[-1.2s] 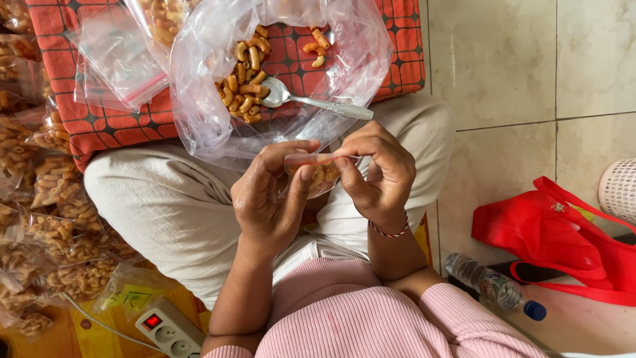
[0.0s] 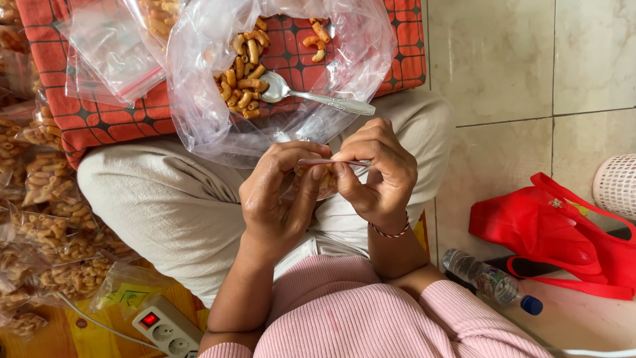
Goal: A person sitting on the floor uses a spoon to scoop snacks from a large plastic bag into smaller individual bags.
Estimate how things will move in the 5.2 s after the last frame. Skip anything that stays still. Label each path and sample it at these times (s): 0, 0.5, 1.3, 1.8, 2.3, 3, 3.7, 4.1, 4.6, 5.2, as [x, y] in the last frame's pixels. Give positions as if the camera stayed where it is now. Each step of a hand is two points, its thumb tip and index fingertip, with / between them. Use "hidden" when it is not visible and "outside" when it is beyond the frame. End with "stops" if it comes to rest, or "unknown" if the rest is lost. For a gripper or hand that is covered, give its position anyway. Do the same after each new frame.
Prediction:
small zip bag filled with snacks: [320, 175] [326, 176] [324, 179] [314, 184] [12, 178] hidden hidden hidden hidden hidden
empty small clear zip bag: [115, 52] [115, 52] [115, 52] [115, 52] [115, 52] [109, 51] [313, 129] [303, 125] [340, 141] [330, 153]
left hand: [319, 162]/[319, 160] [325, 163]/[325, 163] [316, 169]/[317, 169] [292, 168]/[300, 168] [48, 138]/[54, 143] [131, 83]/[133, 82] [300, 163]/[297, 169] [317, 170]/[315, 171] [321, 162]/[320, 176] [315, 173]/[305, 194]
right hand: [333, 162]/[333, 160] [331, 165]/[332, 163] [328, 166]/[330, 164] [333, 164]/[334, 164] [335, 162]/[339, 139] [325, 161]/[329, 144] [304, 169]/[307, 152] [325, 163]/[319, 157] [325, 161]/[326, 161] [348, 153]/[330, 166]

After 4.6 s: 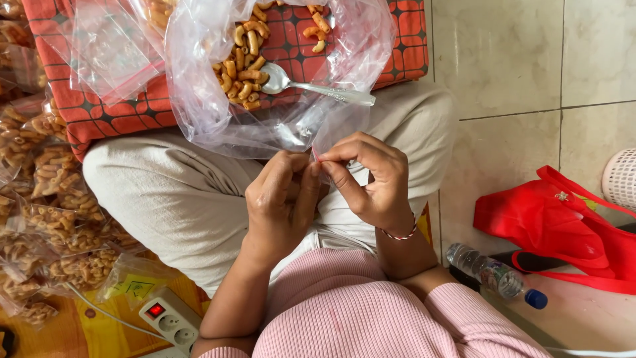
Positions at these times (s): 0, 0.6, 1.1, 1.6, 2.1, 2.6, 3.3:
empty small clear zip bag: [333, 139] [323, 152] [333, 195] [237, 184] [236, 180] [277, 143] hidden
metal spoon: [312, 87] [312, 87] [312, 87] [306, 84] [300, 80] [365, 83] [388, 72]
left hand: [316, 160]/[316, 174] [311, 171]/[301, 192] [334, 199]/[325, 163] [275, 205]/[211, 134] [271, 199]/[227, 145] [302, 159]/[268, 92] [298, 110]/[286, 52]
right hand: [321, 159]/[322, 159] [343, 151]/[326, 164] [326, 198]/[327, 181] [335, 114]/[349, 85] [314, 95]/[326, 80] [404, 98]/[412, 92] [437, 67]/[436, 56]

